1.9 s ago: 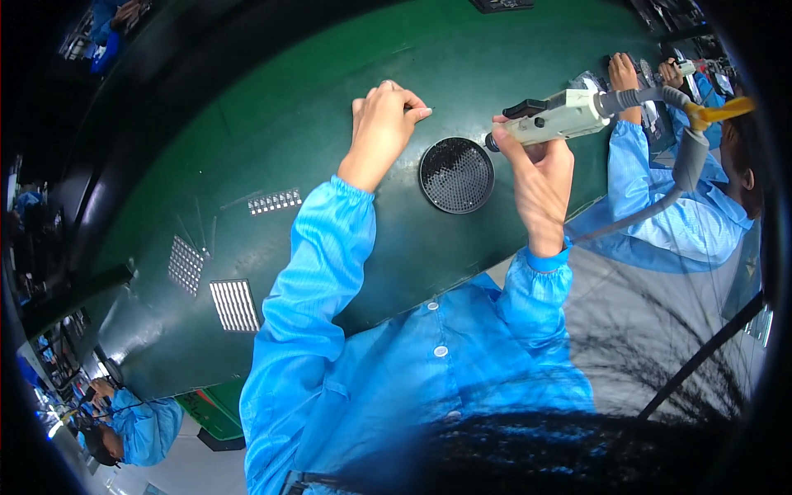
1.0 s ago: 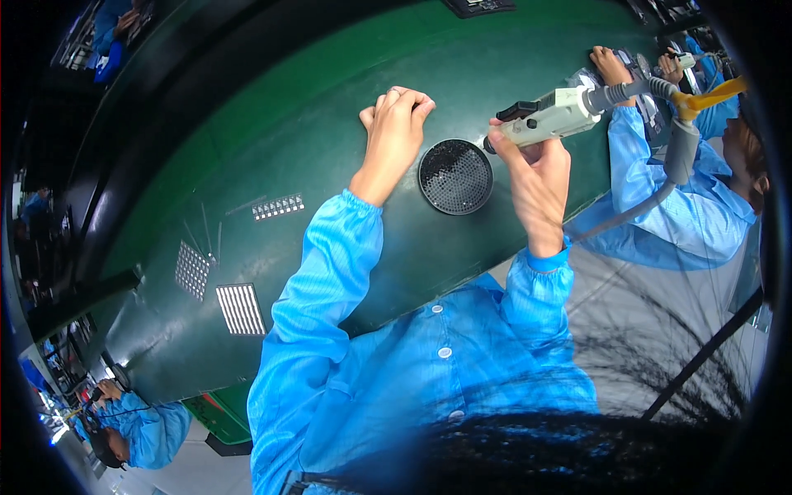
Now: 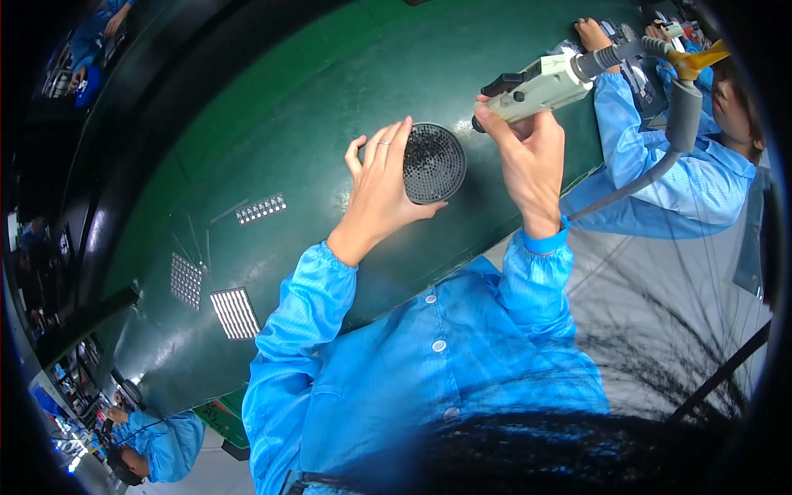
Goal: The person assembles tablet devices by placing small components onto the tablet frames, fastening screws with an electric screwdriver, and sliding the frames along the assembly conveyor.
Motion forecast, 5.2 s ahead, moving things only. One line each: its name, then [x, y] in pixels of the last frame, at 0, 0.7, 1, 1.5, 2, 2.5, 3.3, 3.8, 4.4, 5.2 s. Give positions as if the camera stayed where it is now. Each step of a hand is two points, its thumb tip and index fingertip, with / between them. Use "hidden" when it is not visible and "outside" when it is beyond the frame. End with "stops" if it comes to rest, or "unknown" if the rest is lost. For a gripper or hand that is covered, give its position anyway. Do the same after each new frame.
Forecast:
pale green electric screwdriver: [542, 88] [536, 87] [540, 85] [550, 90] [548, 94] [546, 96] [482, 214] [460, 203] [455, 157] [443, 140]
round black screw tray: [428, 163] [415, 146] [406, 132] [410, 114] [400, 97] [395, 106] [382, 145] [358, 152] stops
black tablet frame with silver panels: outside outside outside outside outside outside outside outside [225, 90] [297, 219]
left hand: [435, 209]/[412, 122] [431, 194]/[390, 106] [430, 175]/[375, 94] [444, 159]/[364, 78] [437, 134]/[348, 59] [434, 139]/[341, 73] [385, 131]/[445, 90] [319, 37]/[273, 13] [241, 128]/[230, 107] [229, 266]/[217, 253]
right hand: [481, 110]/[493, 99] [479, 110]/[486, 99] [481, 109]/[489, 98] [488, 109]/[500, 100] [490, 110]/[498, 101] [486, 112]/[499, 100] [416, 239]/[418, 199] [393, 229]/[400, 204] [389, 193]/[397, 157] [377, 161]/[373, 132]

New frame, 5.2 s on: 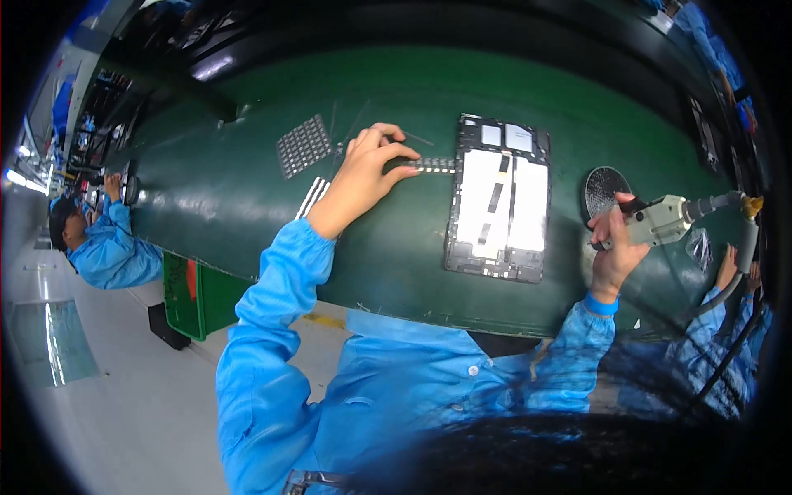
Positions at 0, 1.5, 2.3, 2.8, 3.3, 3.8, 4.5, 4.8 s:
pale green electric screwdriver: [653, 223] [669, 229] [666, 231] [677, 232] [675, 229] [664, 218] [680, 235] [549, 194]
short strip of small circuit boards: [428, 165] [421, 183] [408, 174] stops
tiny circuit board component: hidden hidden [481, 230] [471, 233] [457, 236] [453, 236] [471, 236] [469, 229]
left hand: [414, 176]/[417, 158] [445, 191]/[439, 174] [470, 229]/[471, 223] [464, 230]/[458, 214] [453, 235]/[449, 223] [448, 234]/[444, 219] [464, 232]/[455, 219] [463, 233]/[454, 217]
right hand: [615, 207]/[619, 191] [639, 214]/[635, 197] [638, 216]/[632, 196] [637, 209]/[642, 197] [634, 198]/[646, 188] [624, 191]/[634, 178] [655, 203]/[668, 183] [494, 185]/[513, 157]

